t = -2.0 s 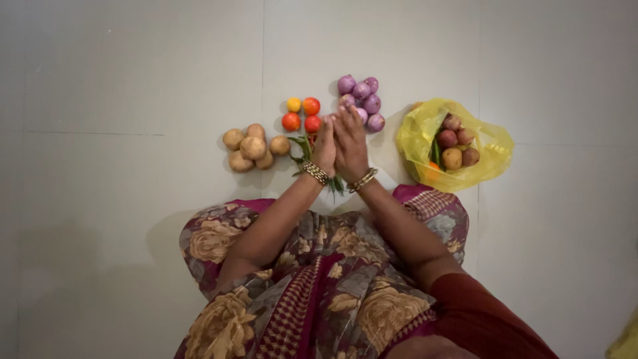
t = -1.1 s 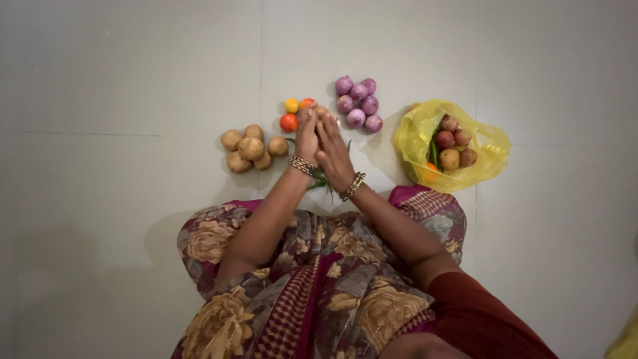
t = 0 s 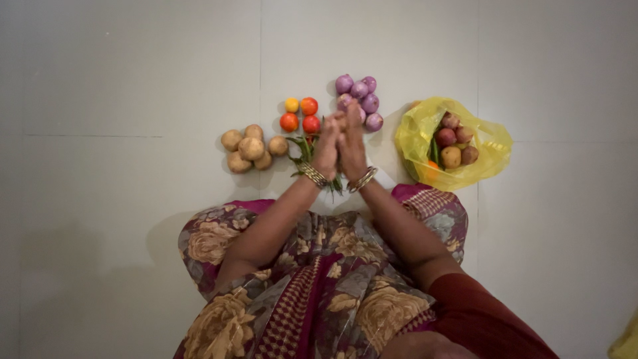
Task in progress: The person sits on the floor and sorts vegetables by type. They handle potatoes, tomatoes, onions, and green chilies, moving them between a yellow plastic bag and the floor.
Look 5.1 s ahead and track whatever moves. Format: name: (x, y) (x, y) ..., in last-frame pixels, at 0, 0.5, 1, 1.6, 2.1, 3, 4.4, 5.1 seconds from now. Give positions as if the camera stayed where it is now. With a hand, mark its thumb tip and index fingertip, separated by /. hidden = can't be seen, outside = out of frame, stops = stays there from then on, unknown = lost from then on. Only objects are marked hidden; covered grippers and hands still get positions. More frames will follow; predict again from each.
brown potato: (340, 124) hidden hidden (339, 128) (351, 142) hidden hidden hidden
left hand: (335, 123)/(344, 118) (325, 119)/(336, 111) (335, 123)/(347, 117) (335, 124)/(343, 117) (357, 138)/(351, 135) (318, 118)/(328, 118) (337, 123)/(345, 112) (316, 114)/(330, 108)
right hand: (341, 128)/(353, 96) (340, 135)/(343, 104) (344, 124)/(345, 101) (345, 124)/(341, 107) (345, 131)/(336, 123) (332, 144)/(328, 116) (340, 136)/(338, 115) (325, 141)/(327, 115)

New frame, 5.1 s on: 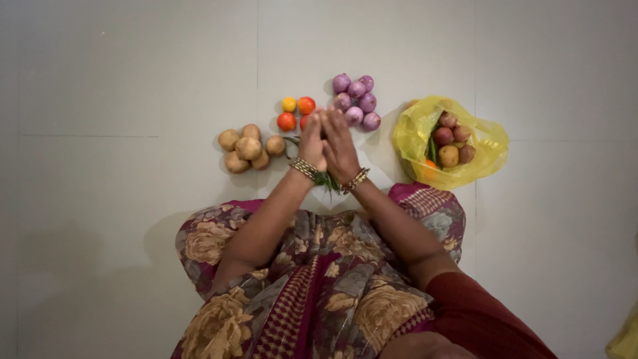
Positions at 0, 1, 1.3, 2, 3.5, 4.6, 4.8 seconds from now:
brown potato: hidden (336, 125) (322, 121) (352, 143) (321, 120) (339, 132) (335, 130)
left hand: (314, 113)/(328, 107) (331, 122)/(333, 115) (314, 113)/(317, 108) (351, 146)/(350, 127) (313, 114)/(323, 110) (337, 124)/(330, 113) (334, 121)/(332, 111)
right hand: (323, 140)/(324, 114) (342, 125)/(340, 111) (327, 140)/(327, 115) (363, 114)/(345, 108) (327, 150)/(320, 121) (346, 122)/(341, 113) (340, 125)/(339, 113)

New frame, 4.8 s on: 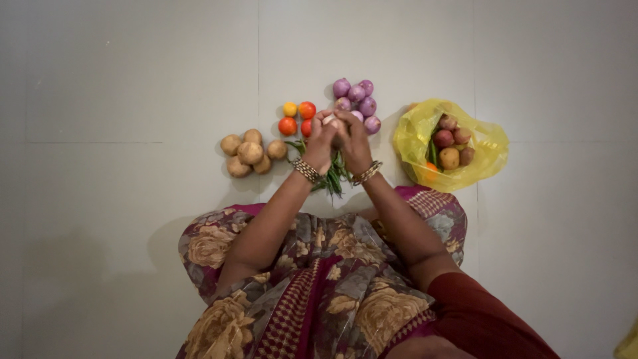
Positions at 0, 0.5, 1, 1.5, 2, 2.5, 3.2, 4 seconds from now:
brown potato: (335, 131) (338, 134) (340, 138) (343, 142) (322, 125) (354, 149) (319, 122) (353, 151)
left hand: (333, 122)/(331, 112) (323, 122)/(341, 120) (334, 126)/(342, 119) (341, 130)/(337, 121) (309, 117)/(320, 111) (358, 146)/(359, 135) (316, 117)/(315, 109) (344, 135)/(354, 129)
right hand: (340, 126)/(338, 114) (330, 136)/(330, 114) (339, 139)/(331, 116) (348, 124)/(337, 120) (323, 141)/(328, 117) (352, 119)/(340, 116) (329, 144)/(331, 124) (352, 126)/(339, 122)

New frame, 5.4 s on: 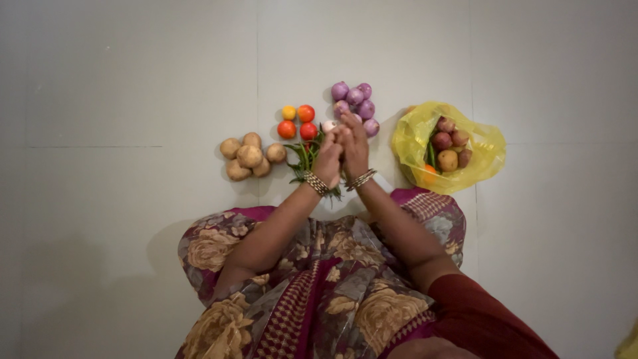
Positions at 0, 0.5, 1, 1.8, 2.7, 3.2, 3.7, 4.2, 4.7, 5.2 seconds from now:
brown potato: (340, 138) hidden hidden (316, 131) (316, 124) (338, 144) (335, 134) (329, 138) (336, 133) (333, 132)
left hand: (344, 147)/(347, 128) (333, 129)/(338, 121) (329, 128)/(338, 121) (310, 118)/(309, 109) (310, 118)/(319, 118) (327, 126)/(338, 124) (329, 123)/(333, 123) (321, 118)/(328, 120) (340, 128)/(339, 118) (337, 132)/(334, 119)
right hand: (347, 127)/(342, 114) (334, 142)/(334, 119) (330, 142)/(332, 121) (321, 150)/(321, 125) (320, 151)/(320, 125) (351, 125)/(328, 123) (333, 137)/(334, 119) (328, 143)/(327, 120) (344, 134)/(339, 123) (341, 131)/(332, 117)

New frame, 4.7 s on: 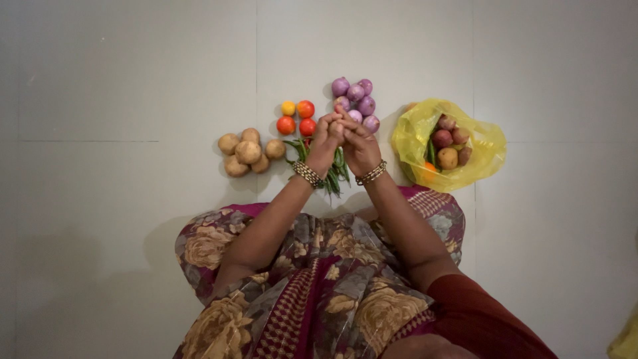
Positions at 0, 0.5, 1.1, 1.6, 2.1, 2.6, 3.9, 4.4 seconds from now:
brown potato: (337, 131) (334, 130) (345, 138) (355, 144) (337, 132) (334, 129) (308, 97) (278, 111)
left hand: (341, 125)/(340, 116) (337, 130)/(335, 117) (313, 117)/(328, 117) (357, 146)/(356, 131) (340, 134)/(340, 126) (325, 124)/(333, 117) (233, 93)/(244, 102) (257, 110)/(266, 117)
right hand: (345, 131)/(341, 121) (342, 129)/(333, 114) (325, 146)/(318, 125) (372, 108)/(374, 92) (333, 126)/(346, 101) (333, 130)/(346, 101) (307, 97)/(305, 85) (283, 118)/(283, 104)

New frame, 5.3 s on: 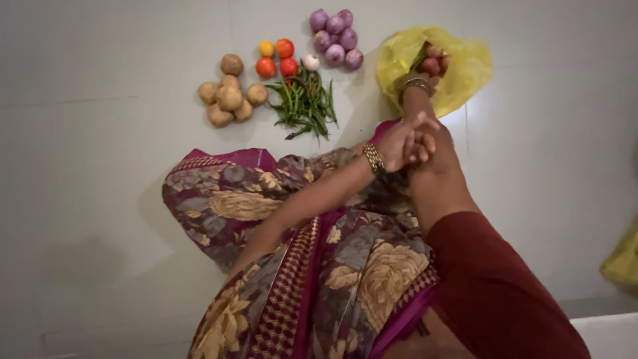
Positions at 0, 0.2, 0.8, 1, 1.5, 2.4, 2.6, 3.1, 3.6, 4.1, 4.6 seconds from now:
small bunch of green chilies: hidden hidden (417, 64) (428, 52) (382, 55) (320, 61) (326, 62) (335, 76) (341, 73) (330, 63) (355, 91)
left hand: (420, 115)/(434, 129) (401, 93)/(413, 101) (311, 90)/(319, 94) (294, 87)/(302, 89) (343, 101)/(351, 106) (322, 71)/(332, 70) (328, 77)/(338, 76) (334, 91)/(335, 81) (338, 91)/(339, 97) (326, 89)/(328, 82) (349, 108)/(343, 114)
right hand: (417, 75)/(418, 68) (405, 82)/(406, 76) (426, 50)/(426, 43) (446, 38)/(446, 31) (401, 49)/(401, 40) (340, 73)/(338, 56) (336, 72)/(329, 63) (332, 73)/(321, 76) (339, 64)/(326, 62) (321, 84)/(314, 71) (375, 41)/(363, 52)

